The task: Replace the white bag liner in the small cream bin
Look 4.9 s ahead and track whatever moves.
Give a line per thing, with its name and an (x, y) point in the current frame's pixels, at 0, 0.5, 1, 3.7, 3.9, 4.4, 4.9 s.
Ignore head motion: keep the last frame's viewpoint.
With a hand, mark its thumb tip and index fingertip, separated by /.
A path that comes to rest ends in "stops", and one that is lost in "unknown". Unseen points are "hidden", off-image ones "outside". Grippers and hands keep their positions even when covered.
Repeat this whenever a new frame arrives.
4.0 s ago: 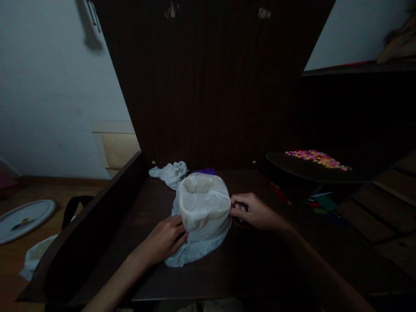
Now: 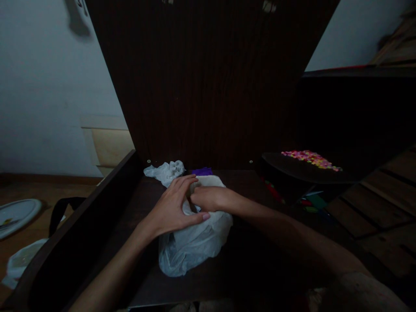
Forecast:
white plastic bag liner: (196, 231) (200, 224) (197, 217) stops
small cream bin: (207, 213) (204, 212) (200, 210) (197, 211) (197, 210) (198, 211) (196, 214)
left hand: (207, 216)/(200, 180) (191, 237)/(176, 198) (169, 223)/(173, 217) (178, 179)/(178, 181) (166, 188)/(166, 189) (218, 242)/(175, 202) (203, 235)/(188, 191)
right hand: (199, 209)/(198, 210) (230, 201)/(229, 189) (224, 205)/(213, 199) (227, 194)/(223, 192) (228, 190)/(222, 188) (215, 189)/(206, 195) (220, 190)/(208, 190)

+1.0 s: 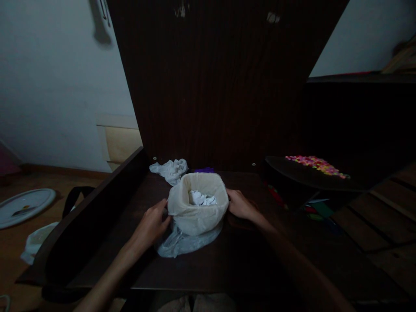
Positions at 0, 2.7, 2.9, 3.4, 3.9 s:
left hand: (170, 216)/(174, 210) (180, 175)/(181, 177) (169, 181)/(169, 183) (214, 235)/(176, 195) (200, 227)/(189, 186)
right hand: (223, 203)/(213, 197) (226, 192)/(223, 190) (228, 189)/(222, 186) (216, 187)/(207, 192) (220, 187)/(209, 187)

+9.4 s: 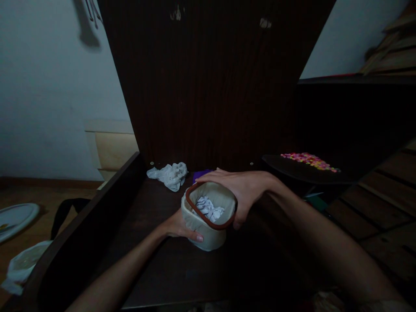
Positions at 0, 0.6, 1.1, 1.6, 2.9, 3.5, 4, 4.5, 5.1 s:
white plastic bag liner: (207, 217) (206, 217) (204, 218) (204, 217) (207, 223) (208, 218) (204, 217) (204, 218) (234, 191)
small cream bin: (208, 218) (207, 218) (206, 219) (205, 219) (208, 221) (208, 217) (204, 215) (204, 217) (234, 191)
brown bin rim ring: (211, 204) (211, 197) (204, 198) (204, 198) (208, 204) (209, 203) (206, 201) (206, 202) (238, 173)
left hand: (202, 243)/(211, 211) (203, 244)/(212, 213) (203, 244)/(211, 211) (204, 242)/(209, 198) (202, 245)/(209, 198) (199, 243)/(205, 197) (188, 221)/(185, 188) (207, 252)/(186, 210) (242, 209)/(222, 176)
right hand: (237, 230)/(195, 185) (214, 229)/(200, 168) (192, 226)/(198, 176) (188, 217)/(198, 179) (214, 221)/(205, 225) (228, 175)/(213, 174) (236, 186)/(216, 190) (223, 193)/(204, 195) (250, 172)/(235, 177)

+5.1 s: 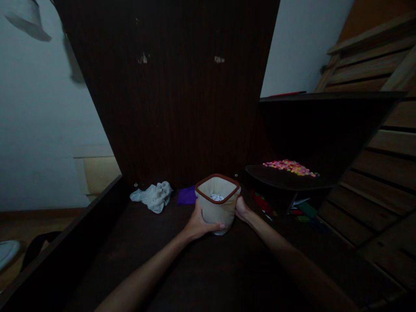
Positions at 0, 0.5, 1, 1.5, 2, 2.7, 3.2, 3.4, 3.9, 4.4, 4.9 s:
white plastic bag liner: (217, 207) (219, 192) (217, 187) (217, 187) (216, 187) (209, 185) (213, 184) stops
small cream bin: (217, 206) (219, 190) (217, 187) (217, 187) (217, 186) (212, 185) stops
brown bin rim ring: (217, 188) (220, 176) (218, 173) (219, 172) (219, 173) (215, 171) stops
left hand: (223, 227)/(205, 192) (224, 204)/(210, 184) (221, 199)/(202, 181) (202, 213)/(194, 198) (193, 215)/(189, 204) (183, 220)/(180, 210) (167, 213)/(167, 198) (171, 224)/(173, 208) (184, 241)/(187, 221) (181, 244)/(185, 222) (181, 244)/(185, 222)
right hand: (230, 186)/(217, 192) (226, 177)/(222, 180) unknown

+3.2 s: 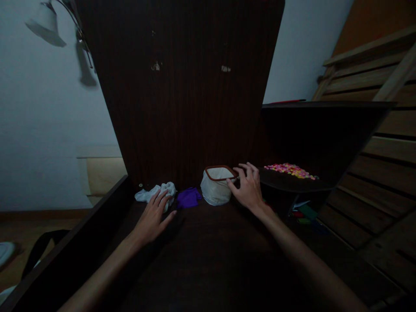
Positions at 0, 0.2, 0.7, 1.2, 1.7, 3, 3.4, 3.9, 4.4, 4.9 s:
left hand: (174, 212)/(173, 198) (177, 223)/(179, 208) (190, 240)/(191, 221) (187, 243)/(189, 222) stops
right hand: (227, 180)/(231, 171) (219, 201)/(218, 199) (199, 241)/(194, 223) stops

